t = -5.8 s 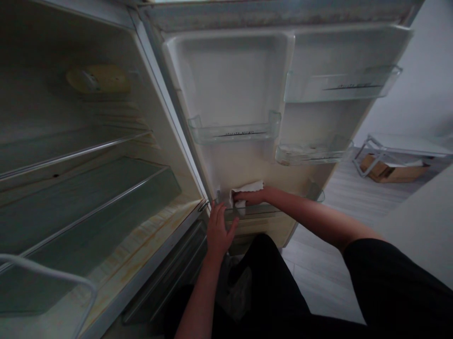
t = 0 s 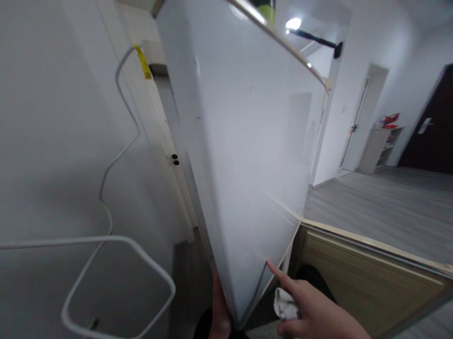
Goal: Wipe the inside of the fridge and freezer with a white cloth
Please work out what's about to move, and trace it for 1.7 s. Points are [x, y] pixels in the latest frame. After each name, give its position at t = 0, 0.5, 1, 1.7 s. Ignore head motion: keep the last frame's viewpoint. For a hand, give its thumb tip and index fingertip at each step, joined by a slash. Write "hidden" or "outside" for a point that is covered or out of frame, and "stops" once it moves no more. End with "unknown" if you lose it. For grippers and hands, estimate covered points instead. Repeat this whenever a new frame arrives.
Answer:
white cloth: [285, 304] [279, 314] [273, 323] [303, 279]
white fridge door: [251, 160] [236, 155] [233, 157] [231, 152]
left hand: [212, 283]/[220, 259] [218, 262]/[199, 249] [214, 245]/[193, 236] [301, 293]/[297, 291]

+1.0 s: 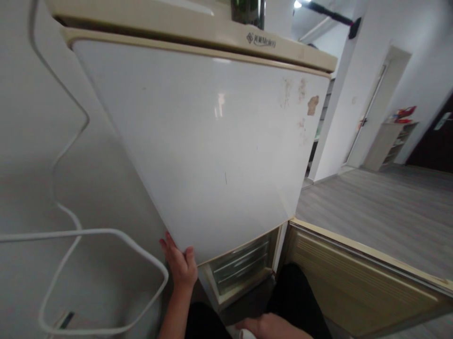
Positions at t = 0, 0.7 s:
white cloth: [246, 334] [283, 288]
left hand: [191, 247]/[167, 237] [280, 303]/[276, 300]
right hand: outside [285, 276]/[275, 284]

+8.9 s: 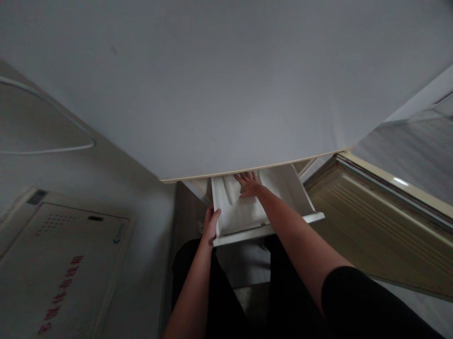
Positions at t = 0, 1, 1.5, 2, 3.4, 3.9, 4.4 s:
white cloth: hidden [231, 187] [261, 190] [235, 197] [231, 203] [247, 194] [246, 199]

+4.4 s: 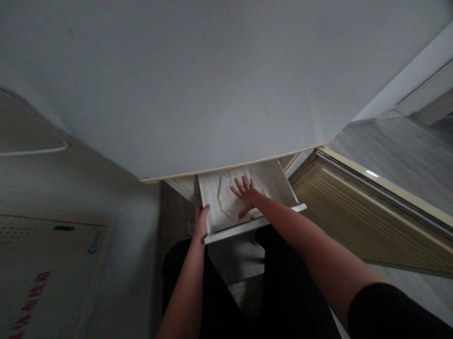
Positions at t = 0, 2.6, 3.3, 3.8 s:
white cloth: [234, 196] [234, 182] [220, 198] [236, 198]
right hand: [242, 217]/[231, 187] [230, 189]/[234, 170] [221, 223]/[211, 198] [255, 219]/[234, 197]

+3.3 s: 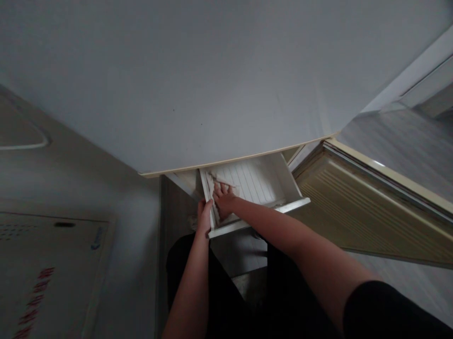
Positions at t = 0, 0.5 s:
white cloth: [222, 193] [238, 193]
right hand: [224, 217]/[212, 193] [257, 213]/[236, 192]

